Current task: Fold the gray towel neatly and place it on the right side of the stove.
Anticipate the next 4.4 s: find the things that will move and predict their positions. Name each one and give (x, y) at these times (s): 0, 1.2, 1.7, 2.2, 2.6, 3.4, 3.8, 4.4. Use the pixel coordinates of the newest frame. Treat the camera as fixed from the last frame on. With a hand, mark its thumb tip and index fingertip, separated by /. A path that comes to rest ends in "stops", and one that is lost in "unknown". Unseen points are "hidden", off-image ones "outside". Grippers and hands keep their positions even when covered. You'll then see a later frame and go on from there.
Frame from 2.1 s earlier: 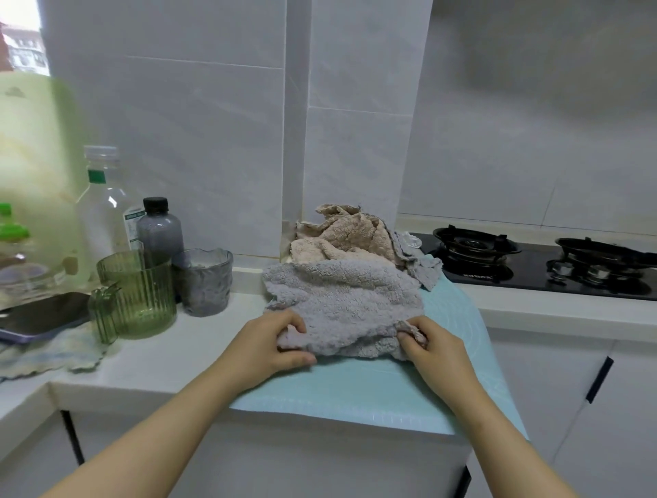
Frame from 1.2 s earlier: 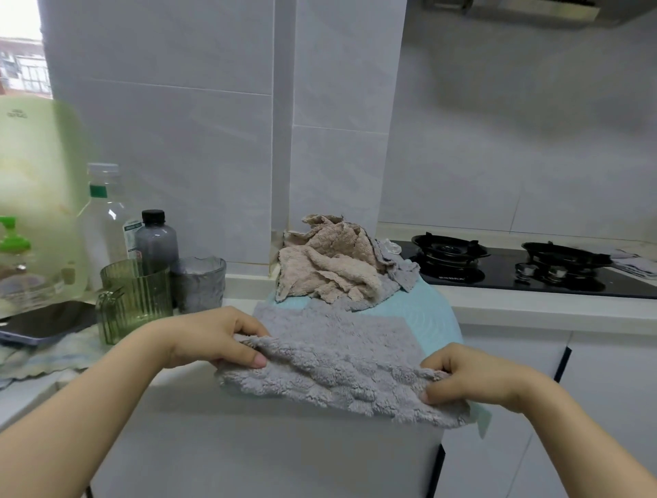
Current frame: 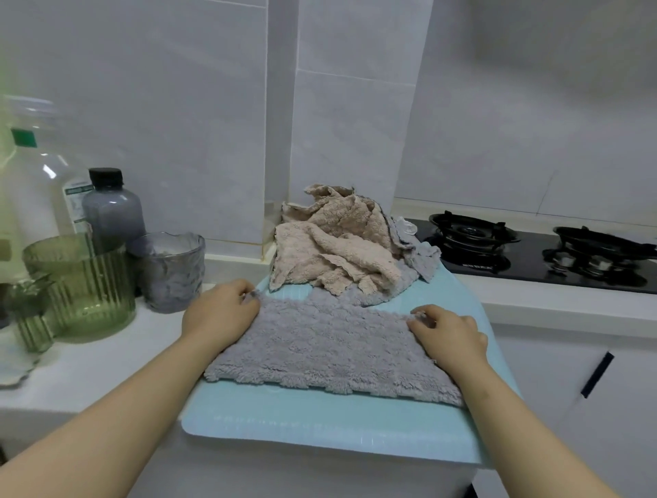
gray towel: (334, 347) (341, 346) (360, 335) (369, 336) (367, 332) (316, 324) (312, 320) (312, 327)
left hand: (252, 290)/(256, 289) (263, 288)/(264, 290) (278, 280)/(275, 252) (309, 316)/(315, 299) (303, 304)/(308, 293) (293, 288)/(298, 309) (282, 314)/(283, 312) (303, 307)/(306, 287)
right hand: (412, 313)/(409, 305) (426, 299)/(427, 308) (432, 301)/(447, 296) (426, 323)/(449, 304) (426, 307)/(442, 286) (379, 288)/(385, 279) (336, 304)/(336, 284) (317, 323)/(321, 288)

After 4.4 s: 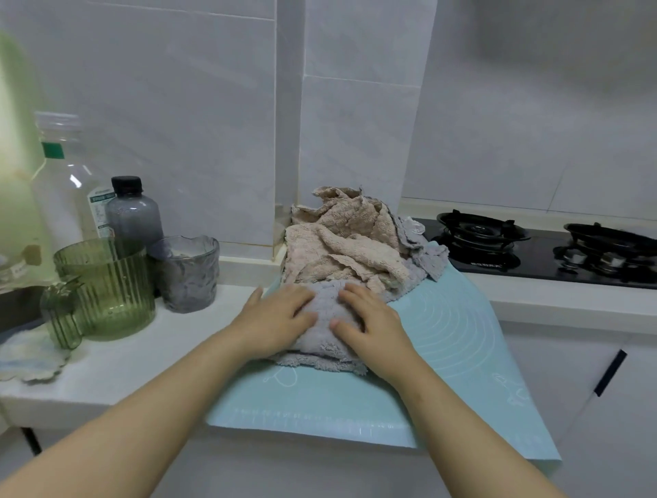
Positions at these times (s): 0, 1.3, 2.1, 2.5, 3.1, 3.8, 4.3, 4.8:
gray towel: (322, 324) (315, 325) (420, 233) (654, 254) outside outside outside outside
left hand: (313, 306)/(316, 286) (293, 317)/(293, 296) (408, 211)/(398, 239) (642, 238)/(620, 224) outside outside outside outside
right hand: (326, 321)/(330, 287) (327, 327)/(319, 304) (436, 222)/(440, 199) outside outside outside outside outside

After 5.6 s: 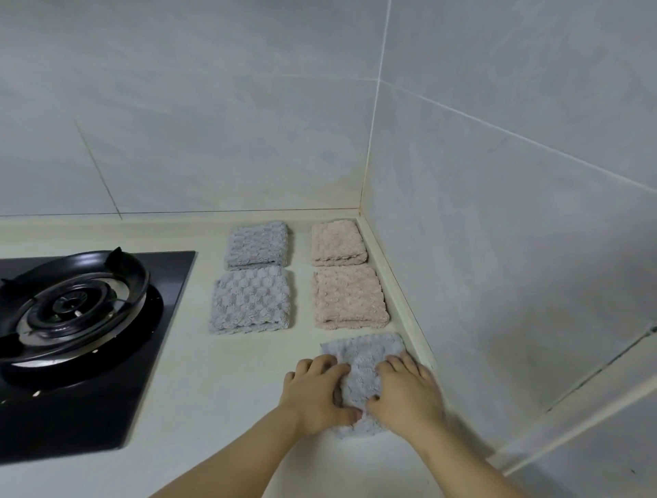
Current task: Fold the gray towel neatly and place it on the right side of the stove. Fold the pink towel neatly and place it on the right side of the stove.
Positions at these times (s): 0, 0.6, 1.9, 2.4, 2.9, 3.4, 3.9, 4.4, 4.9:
left hand: (359, 408)/(349, 358) (308, 380)/(305, 345) unknown
right hand: (365, 389)/(373, 355) (341, 377)/(343, 340) unknown

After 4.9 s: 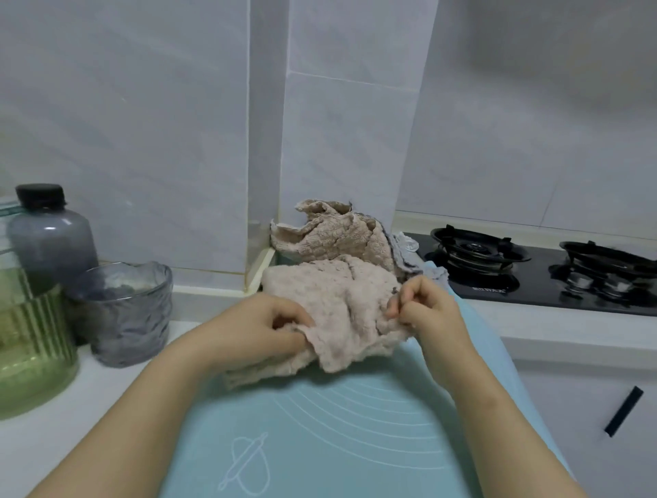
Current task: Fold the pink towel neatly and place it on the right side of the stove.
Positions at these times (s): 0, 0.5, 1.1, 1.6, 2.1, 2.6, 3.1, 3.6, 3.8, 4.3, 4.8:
pink towel: (328, 313) (334, 351) (324, 369) (330, 349) (350, 335) (348, 339) (337, 332) (339, 328) (340, 334) (355, 384) (358, 447)
left hand: (310, 341)/(323, 338) (304, 324)/(303, 267) (302, 314)/(290, 284) (283, 285)/(278, 289) (318, 303)/(292, 244) (324, 319)/(327, 290) (293, 466)/(298, 388) (263, 394)/(283, 371) (259, 384)/(275, 366) (237, 472)/(269, 409) outside
right hand: (398, 319)/(401, 308) (366, 320)/(367, 301) (343, 344)/(345, 321) (360, 333)/(378, 328) (424, 289)/(424, 268) (402, 296)/(393, 299) (355, 404)/(359, 387) (386, 365)/(383, 371) (406, 356)/(404, 366) (435, 449)/(444, 438) outside

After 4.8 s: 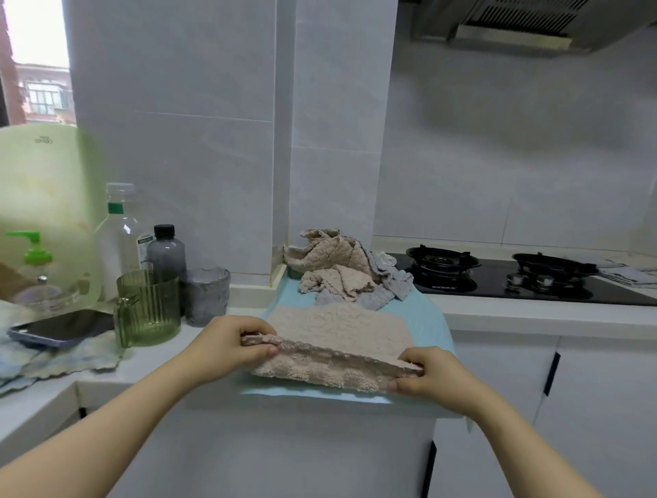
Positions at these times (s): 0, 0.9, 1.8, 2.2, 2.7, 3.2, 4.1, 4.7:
pink towel: (337, 347) (335, 332) (333, 334) (335, 337) (336, 320) (336, 326) (334, 321) (307, 314)
left hand: (279, 352)/(282, 349) (281, 301)/(284, 300) (280, 294)/(282, 299) (289, 302)/(285, 306) (282, 276)/(285, 274) (289, 302)/(293, 301) (291, 312)/(296, 299) (282, 281)/(292, 302)
right hand: (381, 382)/(398, 380) (399, 307)/(399, 321) (397, 308)/(396, 320) (395, 312)/(396, 321) (401, 284)/(399, 280) (391, 317)/(390, 296) (385, 314)/(377, 295) (312, 270)/(307, 246)

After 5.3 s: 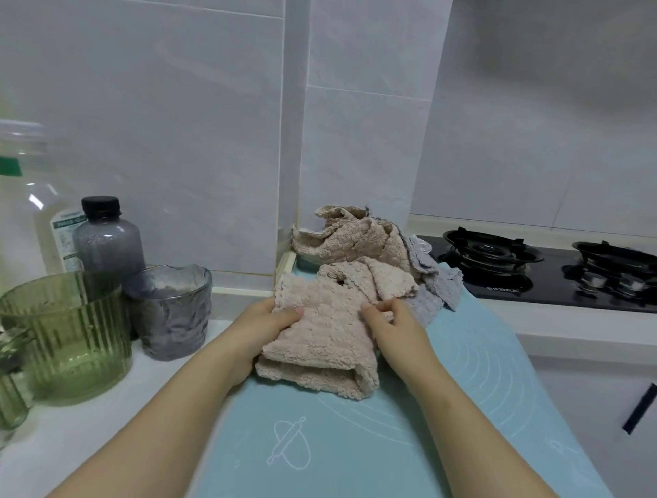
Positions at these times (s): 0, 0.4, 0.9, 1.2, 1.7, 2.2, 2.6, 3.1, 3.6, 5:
pink towel: (323, 335) (340, 333) (334, 362) (332, 360) (344, 355) (351, 334) (349, 327) (344, 334) (557, 299) outside
left hand: (304, 310)/(310, 306) (311, 304)/(301, 280) (324, 335)/(321, 316) (325, 333)/(323, 316) (336, 366)/(335, 328) (330, 317)/(306, 285) (318, 320)/(299, 290) (313, 330)/(319, 309) (535, 281)/(536, 272) outside
right hand: (361, 297)/(365, 302) (370, 306)/(393, 276) (344, 334)/(346, 306) (344, 339)/(351, 311) (361, 335)/(390, 296) (364, 330)/(360, 304) (368, 326)/(353, 302) (364, 329)/(371, 307) (596, 306)/(579, 282) outside

